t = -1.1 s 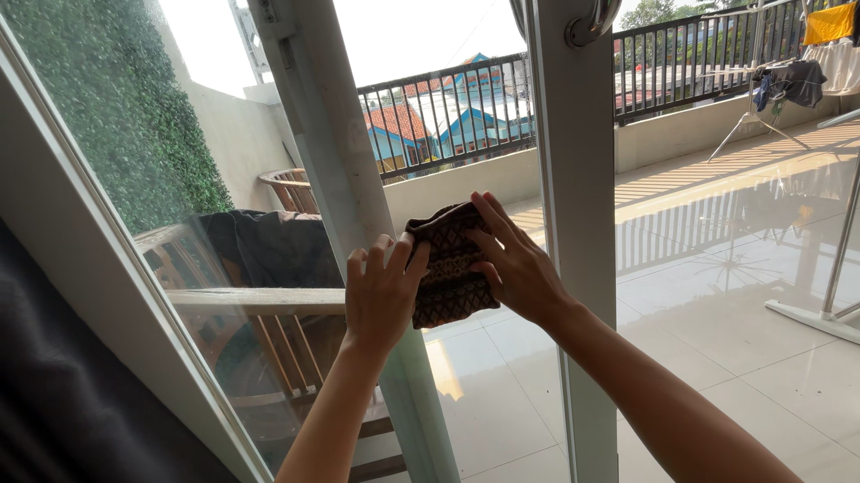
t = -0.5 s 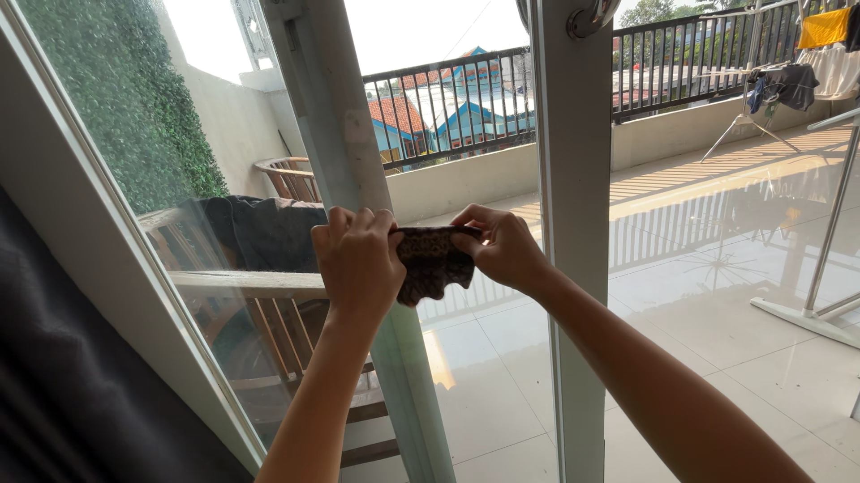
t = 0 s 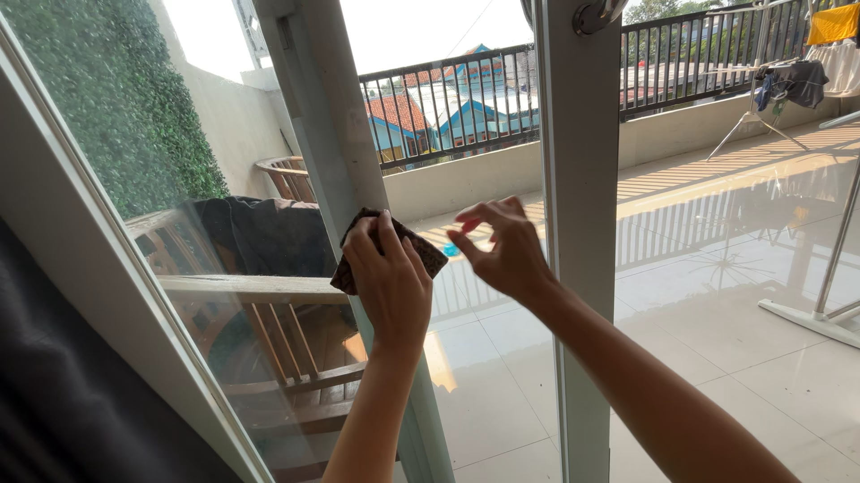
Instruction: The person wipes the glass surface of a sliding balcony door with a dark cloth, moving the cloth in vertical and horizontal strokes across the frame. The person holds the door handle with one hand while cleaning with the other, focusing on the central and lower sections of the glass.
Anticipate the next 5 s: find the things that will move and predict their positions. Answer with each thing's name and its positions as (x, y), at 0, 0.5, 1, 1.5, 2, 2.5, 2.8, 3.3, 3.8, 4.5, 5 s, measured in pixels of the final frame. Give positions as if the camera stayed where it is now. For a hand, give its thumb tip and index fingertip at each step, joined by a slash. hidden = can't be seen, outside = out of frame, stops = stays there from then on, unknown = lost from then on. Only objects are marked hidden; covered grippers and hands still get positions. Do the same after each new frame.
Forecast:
dark patterned cloth: (386, 255) (389, 251) (509, 214) (256, 266) (501, 181) (523, 278) (491, 127) (498, 164) (511, 280) (297, 290) (524, 235)
left hand: (404, 238)/(382, 210) (437, 242)/(384, 209) (543, 229)/(534, 180) (314, 270)/(265, 232) (541, 211)/(537, 159) (550, 299)/(555, 256) (527, 156)/(523, 106) (528, 188)/(534, 138) (539, 297)/(540, 252) (346, 294)/(300, 261) (562, 260)/(554, 214)
right hand: (454, 237)/(459, 225) (620, 158)/(601, 189) (635, 145)/(604, 171) (637, 145)/(608, 172) (635, 154)/(603, 179) (629, 159)/(599, 187) (623, 159)/(596, 189) (622, 160)/(595, 192) (620, 162)/(595, 194) (641, 189)/(612, 201) (637, 201)/(603, 217)

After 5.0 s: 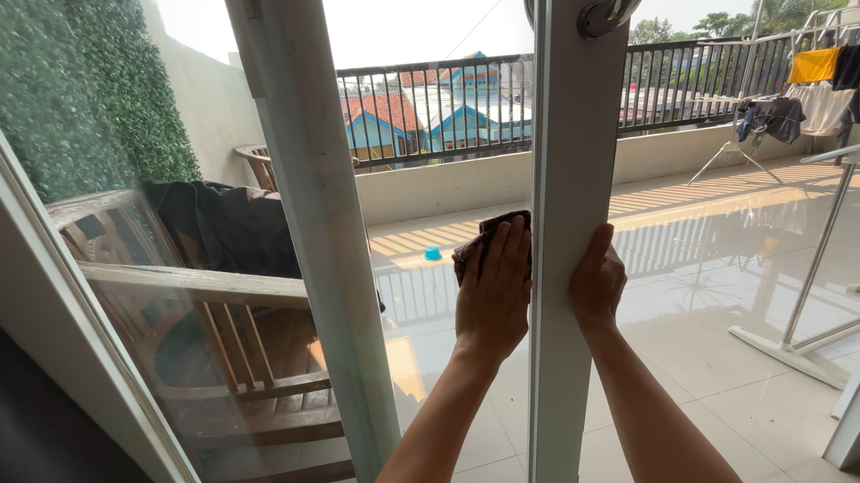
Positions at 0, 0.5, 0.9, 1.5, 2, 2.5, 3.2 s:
dark patterned cloth: (493, 251) (280, 292) (241, 288) (488, 231) (228, 247) (274, 226) (472, 205)
left hand: (530, 280)/(525, 232) (331, 306)/(293, 260) (296, 293)/(250, 252) (520, 258)/(524, 208) (282, 265)/(248, 215) (331, 247)/(297, 194) (503, 235)/(506, 180)
right hand: (609, 227)/(575, 238) (610, 226)/(586, 243) (531, 222)/(553, 169) (547, 233)/(554, 188) (556, 231)/(567, 182) (549, 234)/(563, 185) (551, 239)/(560, 194)

